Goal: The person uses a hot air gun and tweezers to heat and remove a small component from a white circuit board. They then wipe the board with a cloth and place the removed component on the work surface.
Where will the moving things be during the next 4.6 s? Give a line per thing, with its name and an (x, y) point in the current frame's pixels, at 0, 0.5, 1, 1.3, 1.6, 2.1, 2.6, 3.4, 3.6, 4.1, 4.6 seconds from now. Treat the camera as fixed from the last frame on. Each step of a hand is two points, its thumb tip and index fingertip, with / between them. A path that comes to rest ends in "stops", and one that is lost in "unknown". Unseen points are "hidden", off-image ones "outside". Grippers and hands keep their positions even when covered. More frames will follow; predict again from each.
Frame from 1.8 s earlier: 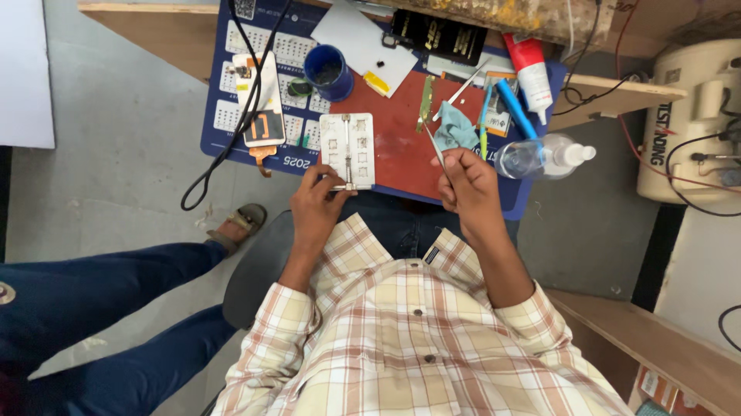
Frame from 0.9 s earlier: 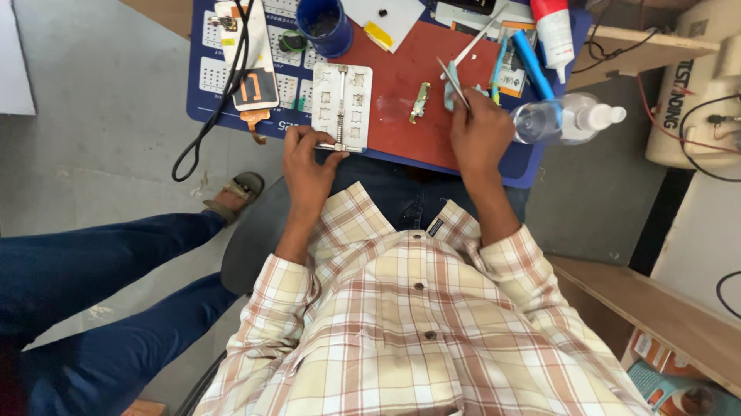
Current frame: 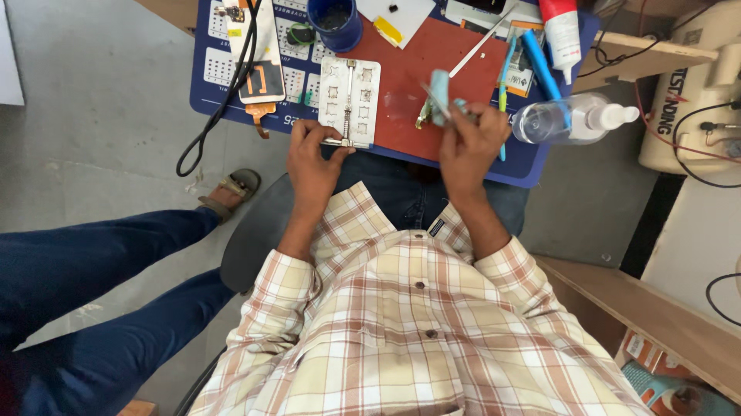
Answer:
light blue cloth: (440, 95) (440, 88) (416, 103) (475, 92) (424, 106) (413, 73) (415, 80) (449, 51) stops
small green circuit board: (424, 112) (424, 112) (424, 112) (424, 112) (411, 124) (360, 84) (360, 84) (360, 84) (360, 84) (358, 79) hidden
metal tweezers: (438, 104) (433, 98) (454, 93) (469, 90) (419, 108) (404, 80) (410, 76) (431, 80) (373, 111) (361, 103) (420, 94)
left hand: (352, 149)/(335, 137) (352, 150)/(335, 137) (339, 145)/(326, 132) (391, 146)/(381, 137) (385, 127)/(375, 129) (369, 158)/(360, 142) (364, 152)/(354, 143) (354, 128)/(331, 116) (347, 124)/(335, 120) stops
right hand: (446, 121)/(447, 106) (432, 106)/(438, 100) (435, 119)/(421, 102) (468, 107)/(470, 97) (422, 119)/(427, 112) (416, 93)/(415, 82) (422, 87)/(421, 76) (445, 97)/(440, 90) (403, 127)/(390, 112) (384, 122)/(373, 106) (501, 53)/(501, 38)

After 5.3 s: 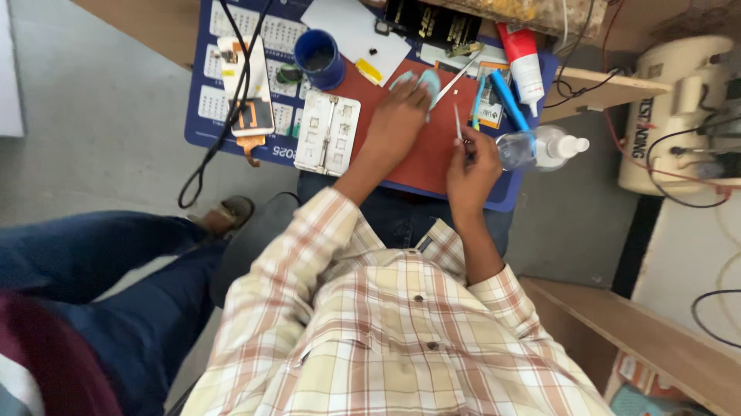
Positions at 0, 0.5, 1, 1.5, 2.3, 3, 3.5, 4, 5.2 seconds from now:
light blue cloth: (419, 84) (378, 157) (374, 168) (373, 168) (374, 170) (376, 170) (399, 87) (398, 61) (360, 48)
white circuit board holder: (328, 133) (328, 133) (328, 133) (328, 133) (328, 133) (328, 133) (328, 133) (328, 133) (310, 143)
metal tweezers: (457, 122) (454, 114) (451, 105) (454, 108) (459, 111) (464, 113) (438, 93) hidden (467, 107)
thin silver metal tool: (454, 81) (454, 81) (454, 81) (454, 81) (454, 81) (454, 81) (458, 75) hidden (463, 97)
left hand: (425, 113)/(429, 93) (367, 187)/(377, 170) (365, 198)/(376, 183) (365, 196)/(375, 183) (367, 193)/(377, 185) (367, 193)/(380, 184) (381, 97)/(382, 92) (392, 63)/(396, 54) (297, 161)/(279, 148)
right hand: (460, 144)/(464, 131) (466, 114)/(463, 97) (447, 135)/(441, 121) (463, 141)/(458, 127) (462, 137)/(458, 130) (461, 143)/(459, 134) (418, 105)/(425, 86) (436, 113)/(451, 82) (381, 54)/(365, 40)

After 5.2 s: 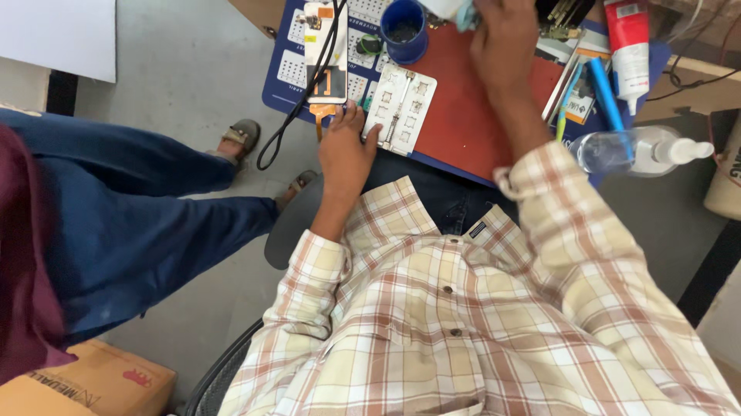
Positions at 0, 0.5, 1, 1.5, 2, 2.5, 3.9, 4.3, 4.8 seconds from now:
light blue cloth: (467, 15) (464, 83) (458, 91) (517, 60) (544, 54) (605, 12) stops
white circuit board holder: (399, 109) (396, 114) (393, 106) (387, 99) (383, 103) (396, 89) (420, 107) stops
left hand: (378, 127)/(361, 111) (374, 124)/(361, 115) (391, 122)/(373, 121) (378, 115)/(363, 120) (373, 120)/(362, 129) (412, 110)/(407, 108) (457, 360)/(472, 355) (311, 133)/(370, 81) (463, 125)/(447, 27)
right hand: (487, 24)/(473, 7) (483, 92)/(468, 84) (482, 78)/(473, 71) (527, 60)/(519, 53) (537, 55)/(544, 48) (527, 98)/(548, 45) (534, 114)/(538, 84) (589, 124)/(536, 79) (493, 245)/(473, 137)

